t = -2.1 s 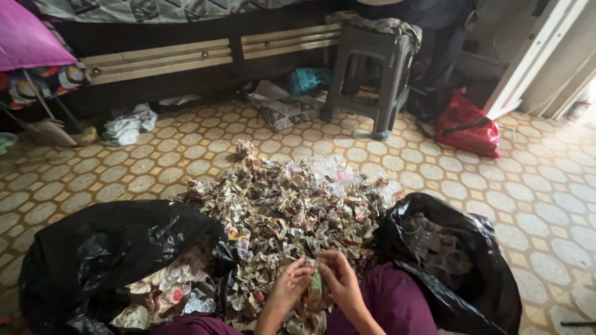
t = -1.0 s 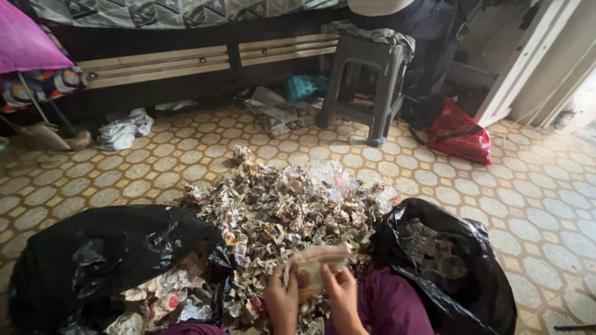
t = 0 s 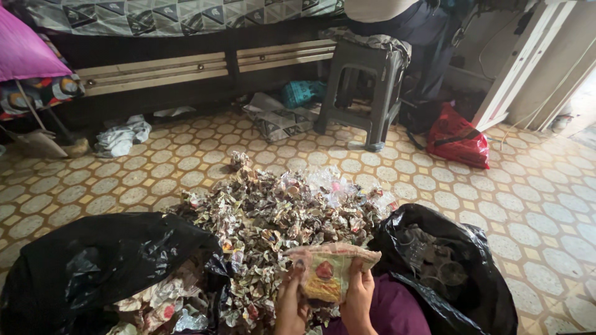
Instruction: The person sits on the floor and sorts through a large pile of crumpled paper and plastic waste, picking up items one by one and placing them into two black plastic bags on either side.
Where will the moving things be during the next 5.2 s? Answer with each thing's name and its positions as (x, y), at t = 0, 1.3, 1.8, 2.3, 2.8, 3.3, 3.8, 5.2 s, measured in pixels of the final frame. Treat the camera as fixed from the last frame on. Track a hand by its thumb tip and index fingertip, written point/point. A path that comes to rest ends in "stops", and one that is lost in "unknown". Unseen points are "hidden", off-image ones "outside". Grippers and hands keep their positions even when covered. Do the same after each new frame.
newspaper piece with yellow and red advert: (326, 273) (327, 265) (332, 278) (456, 243) (446, 235) (306, 257) (136, 308) hidden
left hand: (296, 269)/(300, 267) (309, 292)/(281, 278) (324, 266)/(318, 255) (274, 263)/(276, 262) (327, 269)/(327, 266) (303, 269)/(299, 261) (133, 315)/(113, 314) (199, 254)/(183, 246)
right hand: (359, 261)/(349, 258) (343, 269)/(338, 260) (359, 262)/(349, 265) (484, 248)/(485, 246) (434, 256)/(431, 242) (311, 302)/(307, 269) (258, 302)/(259, 280) (226, 274)/(220, 260)

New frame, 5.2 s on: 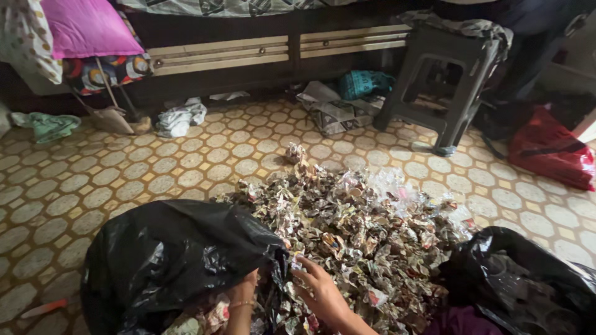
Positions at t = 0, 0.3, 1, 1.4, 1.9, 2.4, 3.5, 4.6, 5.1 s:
crumpled orange-pink newspaper piece: (332, 244) (332, 244) (336, 240) (338, 238) (373, 284) (365, 299) (360, 310) (397, 330) (421, 314)
left hand: (261, 253)/(245, 241) (276, 272)/(259, 271) (358, 254)/(351, 249) (355, 246)/(350, 246) (378, 289)/(378, 283) (349, 300)/(351, 287) (372, 310)/(357, 296) (326, 305)/(306, 288) outside
right hand: (298, 288)/(292, 271) (376, 277)/(374, 267) (419, 302)/(420, 292) (416, 293)/(416, 282) (395, 304)/(388, 288) (420, 311)/(414, 314) (392, 333)/(390, 331) (452, 298)/(448, 293) (475, 285)/(476, 282)

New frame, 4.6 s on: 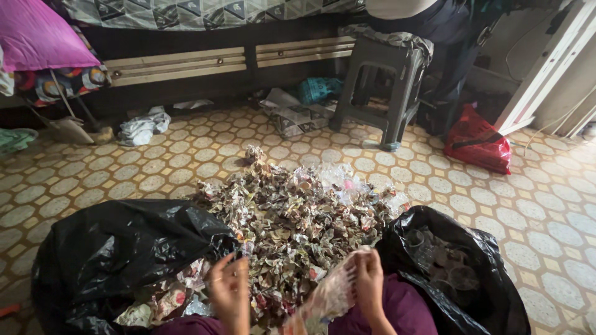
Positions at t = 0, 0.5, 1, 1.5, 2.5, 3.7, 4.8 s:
crumpled orange-pink newspaper piece: (328, 294) (348, 279) (345, 287) (302, 283) (171, 251) hidden hidden
crumpled white newspaper strip with red patch: (315, 274) (315, 274) (315, 274) (315, 274) (315, 274) (315, 273) (298, 268)
left hand: (247, 264)/(232, 254) (320, 310)/(320, 304) (338, 309)/(332, 287) (303, 290)/(299, 277) (198, 231)/(193, 229) (281, 278)/(282, 268) (263, 272)/(268, 268)
right hand: (358, 254)/(356, 252) (372, 241)/(374, 239) (363, 242)/(364, 244) (310, 285)/(309, 279) (295, 299)/(293, 288) (322, 273)/(321, 267) (335, 262)/(326, 262)

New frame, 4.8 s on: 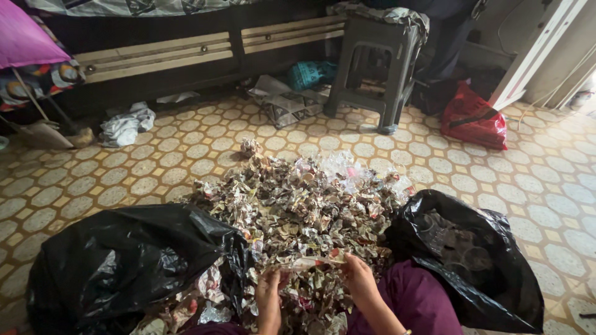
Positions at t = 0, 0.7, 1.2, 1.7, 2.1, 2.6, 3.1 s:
crumpled white newspaper strip with red patch: (309, 262) (297, 285) (304, 292) (325, 300) (308, 312) (307, 289) (331, 280)
left hand: (276, 272)/(281, 267) (288, 265)/(290, 260) (289, 244)/(290, 238) (320, 249)/(323, 242) (254, 235)/(253, 232) (289, 257)/(287, 249) (331, 300)/(325, 278)
right hand: (349, 255)/(340, 256) (364, 247)/(358, 241) (322, 322)/(320, 320) (321, 287)/(317, 281) (321, 330)/(322, 332) (321, 327)/(320, 328) (329, 292)/(323, 289)

